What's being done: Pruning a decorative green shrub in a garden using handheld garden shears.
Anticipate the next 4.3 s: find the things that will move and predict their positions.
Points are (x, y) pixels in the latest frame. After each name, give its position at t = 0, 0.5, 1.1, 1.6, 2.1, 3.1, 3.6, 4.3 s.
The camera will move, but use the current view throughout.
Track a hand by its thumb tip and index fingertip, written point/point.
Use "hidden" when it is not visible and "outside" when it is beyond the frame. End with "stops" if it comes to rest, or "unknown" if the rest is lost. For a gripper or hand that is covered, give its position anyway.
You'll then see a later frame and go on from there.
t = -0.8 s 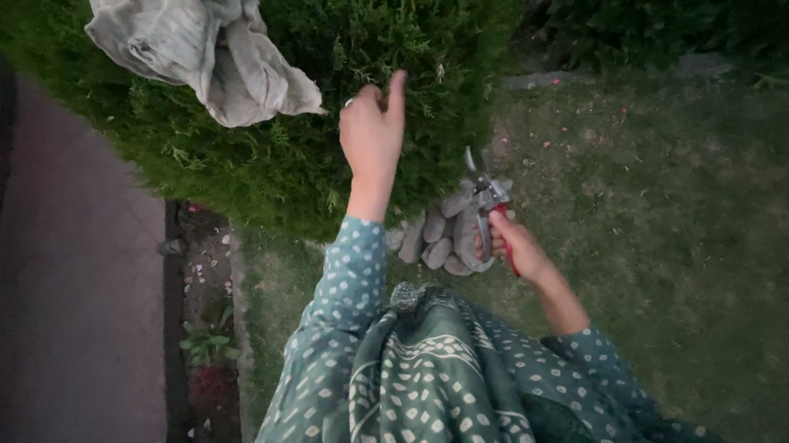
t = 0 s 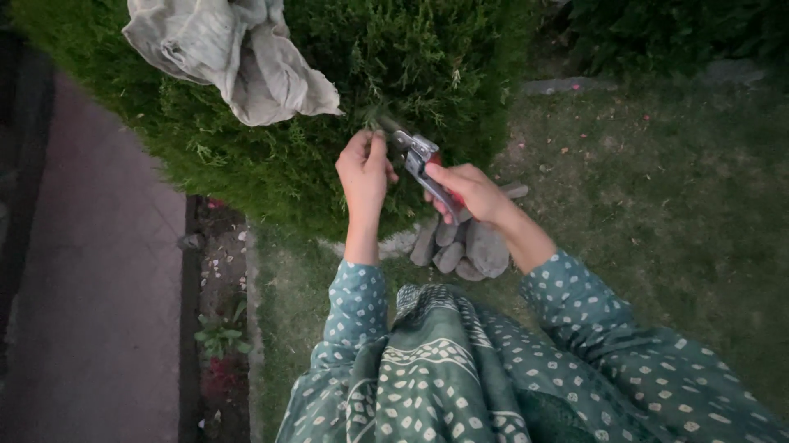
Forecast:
red-handled garden shears: (427, 167) (490, 227) (532, 221) (444, 190) (419, 186) (516, 226) (511, 225) hidden
left hand: (379, 132)/(388, 144) (462, 199)/(461, 206) (444, 139)/(425, 143) (396, 132)/(389, 129) (374, 152)/(371, 149) (440, 81)/(416, 34) (458, 192)/(464, 157) (311, 338)/(304, 328)
right hand: (433, 169)/(428, 199) (495, 239)/(472, 251) (533, 238)/(512, 237) (453, 204)/(435, 213) (423, 195)/(425, 222) (528, 240)/(498, 251) (516, 245)/(497, 254) (447, 228)/(458, 206)

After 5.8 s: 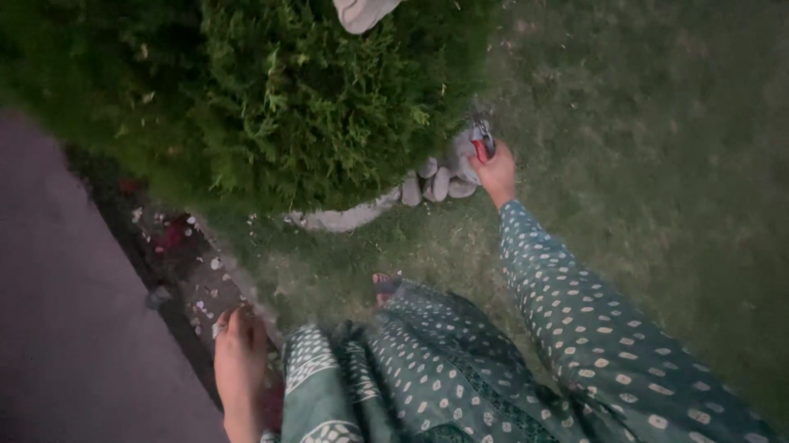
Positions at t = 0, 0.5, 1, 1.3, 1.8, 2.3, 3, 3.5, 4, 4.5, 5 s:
red-handled garden shears: (482, 140) (479, 147) (475, 132) (478, 143) (471, 126) (465, 128) (513, 172) (477, 240) (460, 177) (454, 139) (459, 138)
left hand: (256, 322)/(251, 308) (258, 302)/(254, 287) (246, 305)/(243, 289) (253, 309)/(250, 295) (255, 320)/(251, 306) (257, 324)/(255, 309) (272, 320)/(272, 305) (277, 305)/(278, 291) (298, 322)/(298, 304) (383, 318)/(380, 305) (370, 302)/(368, 287)
right hand: (469, 155)/(488, 143) (465, 156)/(485, 149) (461, 146)/(485, 132) (465, 156)/(485, 141) (458, 137)/(477, 130) (459, 135)/(469, 146) (503, 182)/(495, 179) (469, 248)/(476, 253) (455, 185)/(478, 176) (450, 154)/(475, 135) (455, 155)/(485, 134)

